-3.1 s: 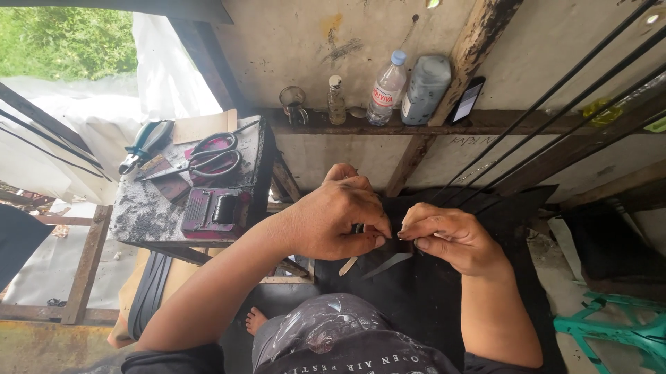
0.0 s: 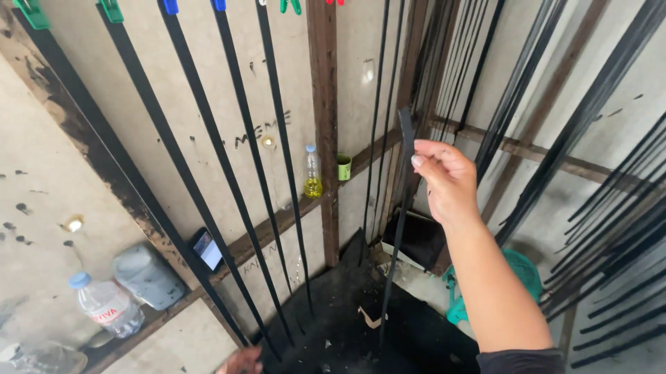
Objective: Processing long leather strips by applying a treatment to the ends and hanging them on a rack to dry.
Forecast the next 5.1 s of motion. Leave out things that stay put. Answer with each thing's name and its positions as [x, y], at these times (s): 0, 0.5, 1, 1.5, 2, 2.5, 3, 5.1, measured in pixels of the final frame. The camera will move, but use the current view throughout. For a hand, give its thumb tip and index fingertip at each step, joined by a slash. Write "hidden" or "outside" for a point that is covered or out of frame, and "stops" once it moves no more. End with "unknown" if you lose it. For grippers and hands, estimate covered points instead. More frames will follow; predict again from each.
long black leather strip: [401, 221] [366, 146] [350, 137] [341, 126] [336, 114] [338, 108] [336, 111] [353, 112]
red plastic clothespin: [335, 2] [335, 2] outside outside outside outside outside hidden
left hand: [239, 354]/[255, 349] [309, 155]/[316, 123] [314, 8]/outside outside outside outside outside unknown
right hand: [415, 159]/[419, 146] [371, 99]/[373, 88] [351, 69]/[351, 57] [340, 58]/[340, 47] [336, 45]/[336, 35] [337, 36]/[339, 25] [335, 37]/[337, 24] [351, 159]/[355, 138]

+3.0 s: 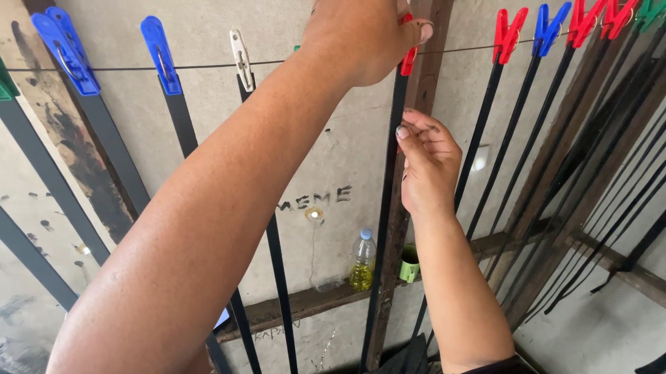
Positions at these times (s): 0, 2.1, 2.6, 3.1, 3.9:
long black leather strip: [384, 220] [419, 223] [419, 223] [419, 223] hidden
red plastic clothespin: [408, 52] hidden [474, 43] hidden hidden
right hand: [401, 130]/[410, 115] [395, 286]/[415, 255] [393, 287]/[420, 258] [388, 314]/[418, 291] outside

